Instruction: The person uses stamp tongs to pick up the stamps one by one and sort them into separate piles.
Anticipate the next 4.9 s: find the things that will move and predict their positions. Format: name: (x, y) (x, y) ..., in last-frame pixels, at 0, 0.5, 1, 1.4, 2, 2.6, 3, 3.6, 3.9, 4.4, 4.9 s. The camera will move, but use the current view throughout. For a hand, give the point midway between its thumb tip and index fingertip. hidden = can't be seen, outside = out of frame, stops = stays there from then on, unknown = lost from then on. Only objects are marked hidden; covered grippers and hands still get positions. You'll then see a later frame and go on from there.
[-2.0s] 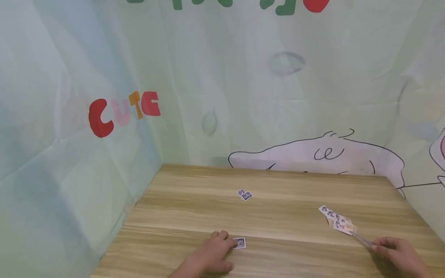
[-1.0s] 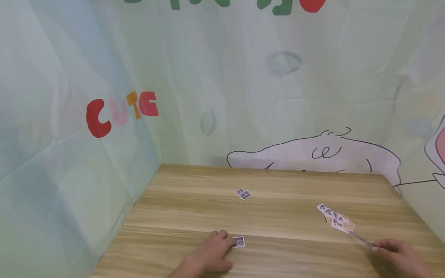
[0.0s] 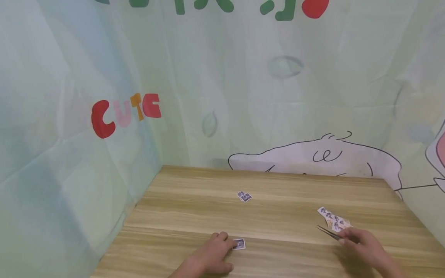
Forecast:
metal stamp tongs: (331, 234) (319, 227) (314, 228) (306, 229) (289, 236) (272, 242) (263, 243) (255, 243) stops
right hand: (328, 237) (316, 230) (311, 231) (302, 231) (286, 236) (269, 240) (261, 241) (254, 242) stops

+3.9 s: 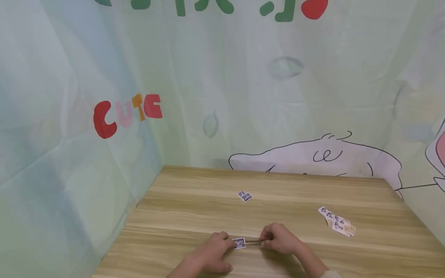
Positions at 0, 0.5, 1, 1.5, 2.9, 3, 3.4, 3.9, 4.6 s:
metal stamp tongs: (254, 242) (254, 243) (256, 243) (257, 234) (259, 209) (259, 206) (258, 198) stops
purple stamp with white border: (238, 242) (238, 242) (241, 240) (242, 230) (245, 202) (246, 198) (246, 191) stops
left hand: (227, 254) (227, 254) (227, 253) (226, 241) (223, 219) (222, 217) (221, 212) (224, 208) (225, 209)
right hand: (253, 242) (253, 242) (255, 242) (256, 235) (256, 210) (256, 208) (255, 200) stops

